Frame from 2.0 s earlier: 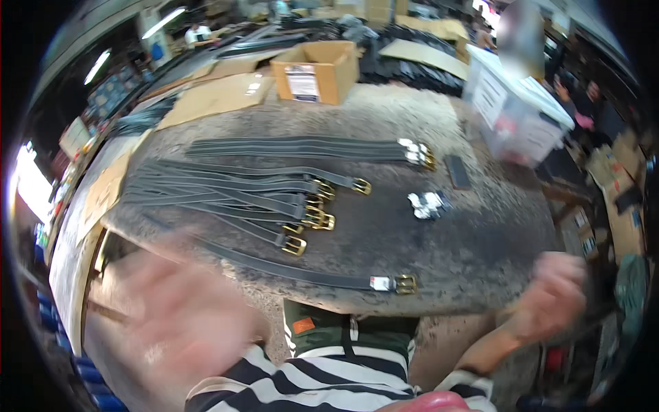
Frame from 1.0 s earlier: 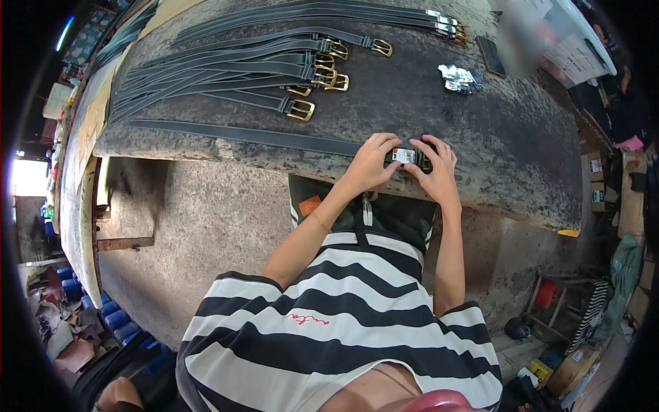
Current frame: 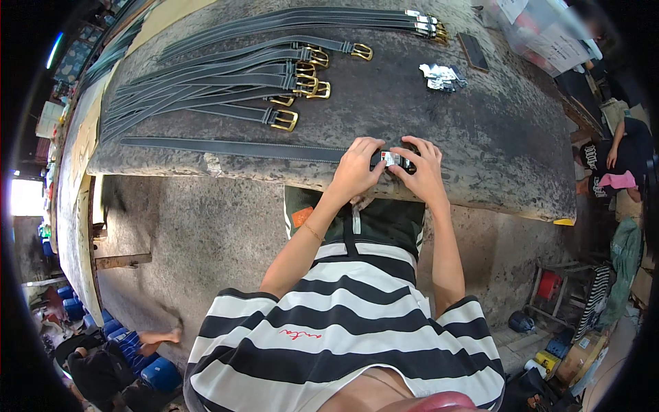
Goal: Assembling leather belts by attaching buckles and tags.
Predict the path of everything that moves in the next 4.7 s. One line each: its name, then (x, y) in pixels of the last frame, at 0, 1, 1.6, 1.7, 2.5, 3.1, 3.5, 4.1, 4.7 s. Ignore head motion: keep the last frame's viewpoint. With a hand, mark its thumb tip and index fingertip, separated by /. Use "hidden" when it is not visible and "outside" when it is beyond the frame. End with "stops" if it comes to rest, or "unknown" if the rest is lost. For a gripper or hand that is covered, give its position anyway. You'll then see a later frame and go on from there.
dark leather belt with gold buckle: (266, 150) (271, 153) (265, 151) (264, 153) (281, 7) (324, 19) (319, 15) stops
left hand: (383, 162)/(383, 150) (387, 173)/(388, 153) (383, 175)/(381, 149) (383, 177)/(381, 149) (122, 62)/(123, 46) (185, 46)/(191, 34) (268, 15)/(263, 18) (273, 20)/(268, 17) (277, 17)/(269, 13)
right hand: (394, 169)/(395, 150) (410, 184)/(416, 142) (420, 178)/(409, 159) (422, 178)/(410, 160) (459, 30)/(448, 15) (445, 24)/(440, 20) (438, 16)/(435, 15) (427, 19)/(428, 21) (412, 47)/(414, 45)

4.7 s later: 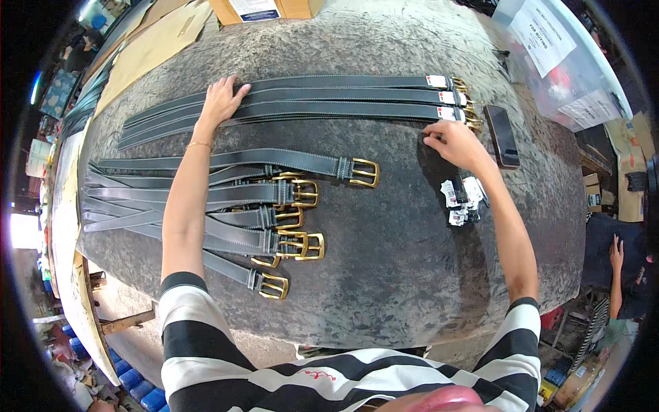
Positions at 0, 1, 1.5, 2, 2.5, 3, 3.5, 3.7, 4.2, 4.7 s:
dark leather belt with gold buckle: (299, 81) (283, 79) (283, 79) (283, 79) (283, 79) (283, 79) hidden hidden hidden hidden
dark leather belt with gold buckle: (206, 260) (206, 260) (206, 260) (175, 258) (206, 281) (211, 277) (273, 329) (293, 301) (295, 355) (302, 315)
black and white hang tag: hidden (471, 205) (478, 218) (479, 284) (432, 293) (443, 329) (404, 362) (429, 335) (423, 340) hidden
left hand: (246, 86)/(237, 78) (275, 238)/(257, 208) (274, 249)/(258, 229) (277, 253)/(268, 261) (393, 277)/(382, 278) (319, 292)/(303, 268) (398, 304)/(390, 285) (261, 256)/(257, 247) (432, 359)/(437, 341) (413, 310)/(402, 305)
right hand: (428, 139)/(430, 133) (490, 248)/(493, 240) (494, 247)/(495, 241) (510, 275)/(520, 262) (479, 291)/(479, 285) (496, 307)/(502, 294) (459, 348)/(461, 342) (463, 309)/(462, 304) (458, 335)/(460, 329) (452, 307)/(455, 302)

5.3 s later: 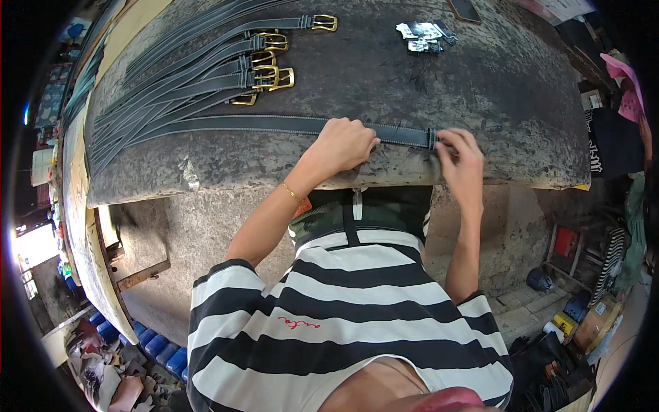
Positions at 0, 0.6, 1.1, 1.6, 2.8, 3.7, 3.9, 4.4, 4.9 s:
dark leather belt with gold buckle: (278, 124) (263, 127) (262, 127) (261, 127) (264, 126) (289, 125) (293, 125) (292, 125) (289, 121)
black and white hang tag: hidden (414, 136) (418, 137) (409, 134) (426, 139) (421, 140) (384, 130) (388, 133) (390, 130)
left hand: (377, 141)/(361, 145) (390, 132)/(380, 121) (392, 128)/(392, 122) (390, 127)/(391, 123) (424, 141)/(425, 135) (420, 148)/(424, 133) (430, 155)/(437, 141) (437, 154)/(441, 145) (440, 149)/(445, 142)
right hand: (438, 144)/(441, 134) (420, 131)/(417, 126) (432, 134)/(431, 130) (428, 130)/(427, 114) (453, 136)/(451, 130) (446, 158)/(446, 144) (448, 153)/(447, 133) (458, 165)/(466, 154) (452, 152)/(464, 139)

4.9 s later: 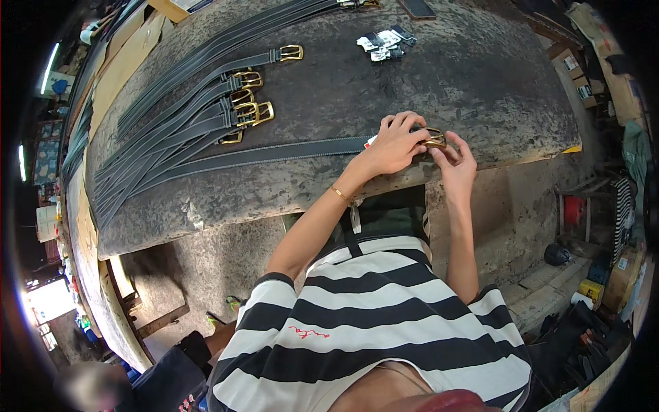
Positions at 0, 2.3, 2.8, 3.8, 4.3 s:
dark leather belt with gold buckle: (273, 152) (233, 145) (234, 145) (246, 143) (248, 154)
black and white hang tag: (372, 142) hidden hidden hidden (411, 150)
left hand: (422, 150)/(425, 142) (410, 130)/(406, 128) (408, 129)/(408, 125) (414, 135)/(412, 133) (400, 155)/(398, 147)
right hand: (434, 150)/(444, 135) (415, 136)/(413, 130) (411, 129)/(409, 124) (414, 133)/(418, 131) (423, 145)/(420, 137)

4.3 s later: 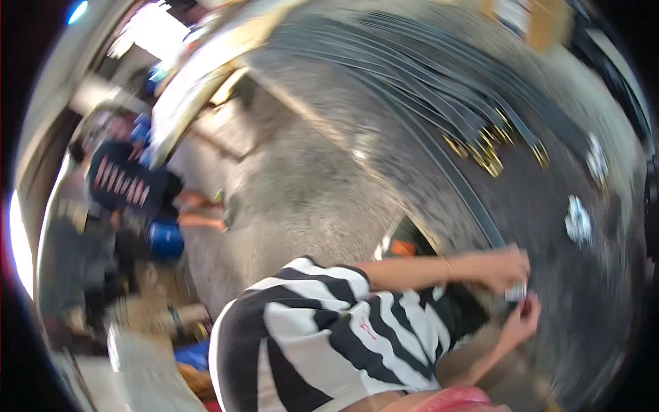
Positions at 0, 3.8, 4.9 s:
dark leather belt with gold buckle: (438, 157) (527, 215) (445, 173)
black and white hang tag: (515, 294) (550, 302) (516, 279)
left hand: (512, 290)/(516, 284) (323, 181)/(423, 105) (506, 276)/(515, 270)

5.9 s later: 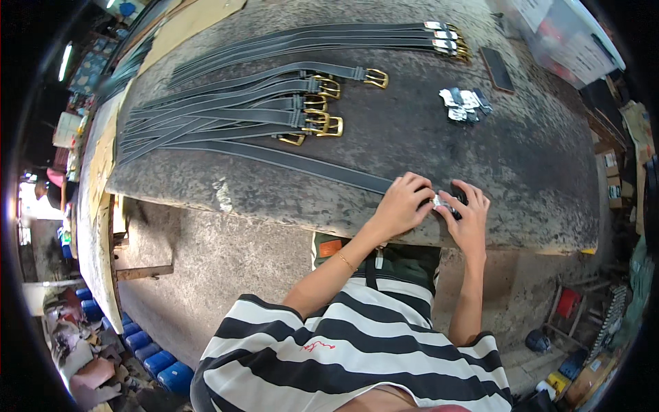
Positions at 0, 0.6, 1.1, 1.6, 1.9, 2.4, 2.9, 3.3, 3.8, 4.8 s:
dark leather belt with gold buckle: (288, 161) (271, 157) (296, 163) (306, 167) (307, 168) (293, 165) (290, 162) (268, 153) (262, 153) (272, 153)
right hand: (437, 208)/(441, 194) (442, 207)/(444, 192) (438, 211)/(447, 189) (441, 211)/(449, 196) (440, 213)/(449, 192) (439, 214)/(444, 195) (440, 214)/(445, 196) (443, 210)/(448, 194) (444, 209)/(448, 194) (455, 208)/(461, 190)

